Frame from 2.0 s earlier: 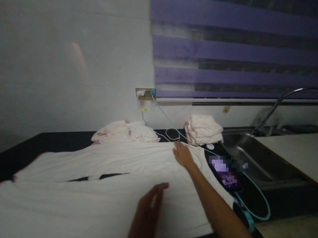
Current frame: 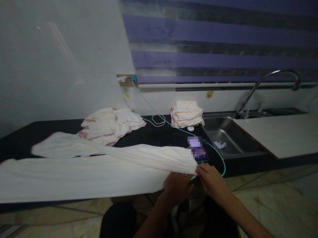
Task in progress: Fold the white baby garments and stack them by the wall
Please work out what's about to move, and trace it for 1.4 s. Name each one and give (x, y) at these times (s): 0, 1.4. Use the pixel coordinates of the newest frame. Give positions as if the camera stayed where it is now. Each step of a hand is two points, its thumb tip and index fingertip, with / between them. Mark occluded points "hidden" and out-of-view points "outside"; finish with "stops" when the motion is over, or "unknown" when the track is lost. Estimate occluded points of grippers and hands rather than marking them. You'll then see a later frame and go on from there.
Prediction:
white pants with pink cuffs: (109, 171) (102, 174)
left hand: (192, 187)/(195, 175) (122, 152)/(122, 156)
right hand: (204, 176)/(196, 174) (171, 159)/(170, 156)

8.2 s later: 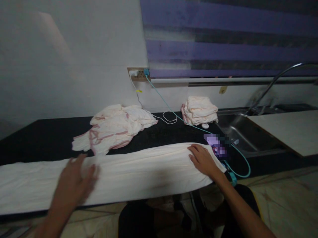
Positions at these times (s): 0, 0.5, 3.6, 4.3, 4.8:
white pants with pink cuffs: (109, 180) (116, 177) (119, 173) stops
right hand: (190, 156)/(186, 150) (222, 170)/(222, 186) (176, 155)/(175, 145) (172, 162)/(170, 151) (182, 161)/(183, 149)

